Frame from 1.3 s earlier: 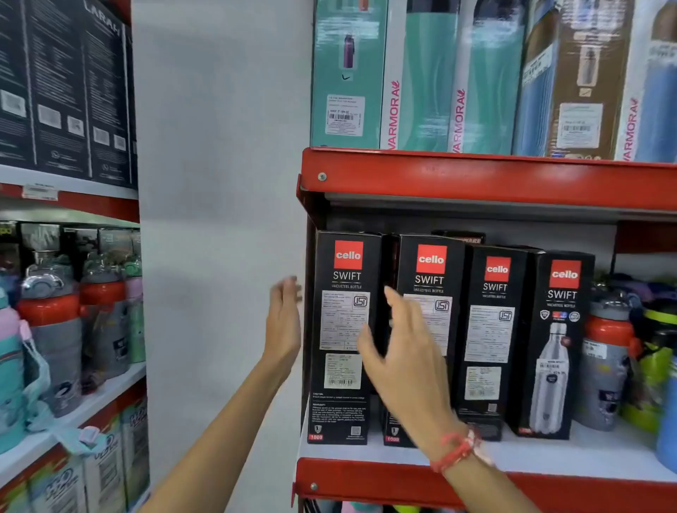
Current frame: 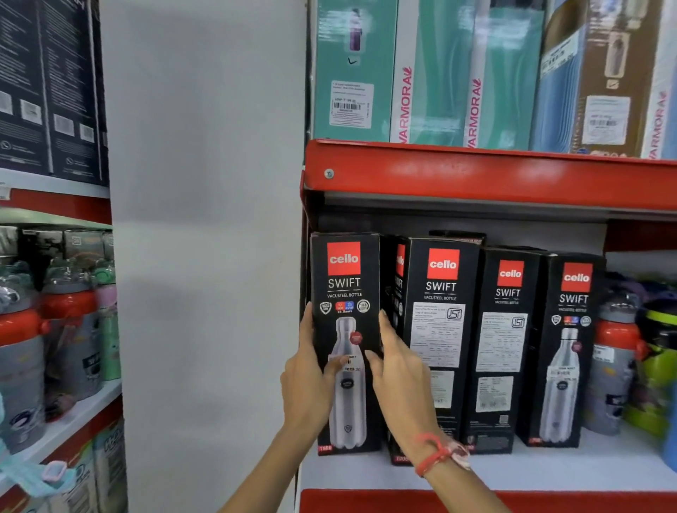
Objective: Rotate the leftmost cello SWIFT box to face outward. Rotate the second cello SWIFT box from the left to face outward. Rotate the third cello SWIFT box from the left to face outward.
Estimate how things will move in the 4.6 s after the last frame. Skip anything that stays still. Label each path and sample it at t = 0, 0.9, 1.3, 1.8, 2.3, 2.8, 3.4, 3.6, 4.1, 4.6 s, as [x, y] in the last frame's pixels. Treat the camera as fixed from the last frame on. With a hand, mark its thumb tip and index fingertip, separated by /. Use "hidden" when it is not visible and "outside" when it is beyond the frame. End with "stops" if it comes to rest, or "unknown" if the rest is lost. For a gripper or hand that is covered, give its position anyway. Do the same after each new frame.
black cello SWIFT bottle box: [434, 347] [449, 354] [432, 355] [429, 343] stops
smaller black cello SWIFT bottle box: [501, 349] [501, 349] [501, 349] [501, 349] [501, 349] [542, 356] [508, 349] [507, 347] stops
left hand: [343, 353]/[309, 302] [441, 368]/[407, 319] [427, 376]/[405, 332] [408, 357]/[391, 322] [437, 363]/[438, 327] [550, 378]/[510, 325] [498, 364]/[473, 312] [491, 359]/[467, 310] [422, 353]/[423, 346] [310, 378]/[320, 355]
right hand: [366, 351]/[381, 304] [450, 392]/[509, 304] [449, 383]/[479, 290] [453, 358]/[475, 289] [466, 364]/[533, 315] [559, 392]/[601, 305] [522, 361]/[555, 287] [519, 359]/[558, 292] [469, 355]/[458, 332] [392, 380]/[386, 368]

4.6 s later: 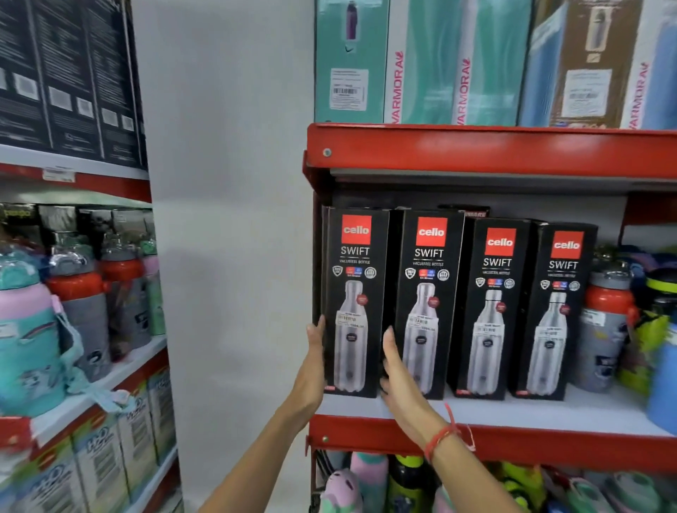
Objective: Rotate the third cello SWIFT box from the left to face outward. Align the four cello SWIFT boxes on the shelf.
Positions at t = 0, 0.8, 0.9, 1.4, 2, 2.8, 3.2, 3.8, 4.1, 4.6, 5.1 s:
black cello SWIFT bottle box: [425, 305] [425, 305] [425, 305] [425, 305] [436, 310] stops
smaller black cello SWIFT bottle box: [492, 309] [492, 309] [492, 309] [492, 309] [492, 309] [492, 309] [493, 303] [502, 313] [515, 321] stops
left hand: [314, 325]/[326, 312] [301, 358]/[320, 334] [305, 359]/[322, 338] [432, 347]/[401, 333] [413, 359]/[398, 353] [520, 388]/[496, 362] [519, 354]/[463, 346] [504, 371]/[472, 359] [519, 394]/[480, 372] [591, 403]/[568, 367] [579, 360]/[525, 347]
right hand: [384, 330]/[384, 324] [380, 359]/[391, 341] [384, 360]/[391, 342] [455, 346]/[451, 342] [463, 366]/[463, 343] [529, 356]/[513, 350] [515, 355]/[516, 338] [533, 373]/[521, 360] [553, 389]/[535, 376] [596, 369]/[587, 348] [588, 347]/[580, 332]

